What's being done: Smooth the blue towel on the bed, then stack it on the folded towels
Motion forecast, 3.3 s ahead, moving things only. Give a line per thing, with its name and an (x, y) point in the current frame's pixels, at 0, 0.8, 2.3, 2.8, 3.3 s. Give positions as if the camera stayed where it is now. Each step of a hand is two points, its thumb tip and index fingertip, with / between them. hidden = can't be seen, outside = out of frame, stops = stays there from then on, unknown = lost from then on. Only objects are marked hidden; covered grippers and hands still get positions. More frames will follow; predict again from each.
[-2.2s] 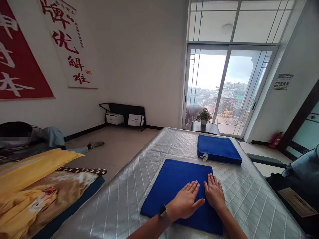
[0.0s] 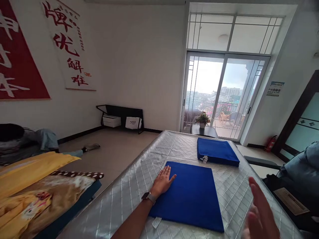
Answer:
left hand: (176, 175)/(170, 168) (173, 175)/(166, 167) (178, 167)/(173, 161) (178, 167)/(172, 161) (214, 184)/(214, 176)

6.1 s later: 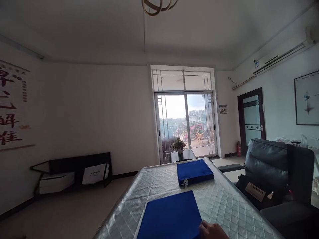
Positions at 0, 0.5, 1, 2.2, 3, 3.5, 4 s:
blue folded towel: (169, 219) (180, 204) (192, 188) (193, 166) (194, 168) stops

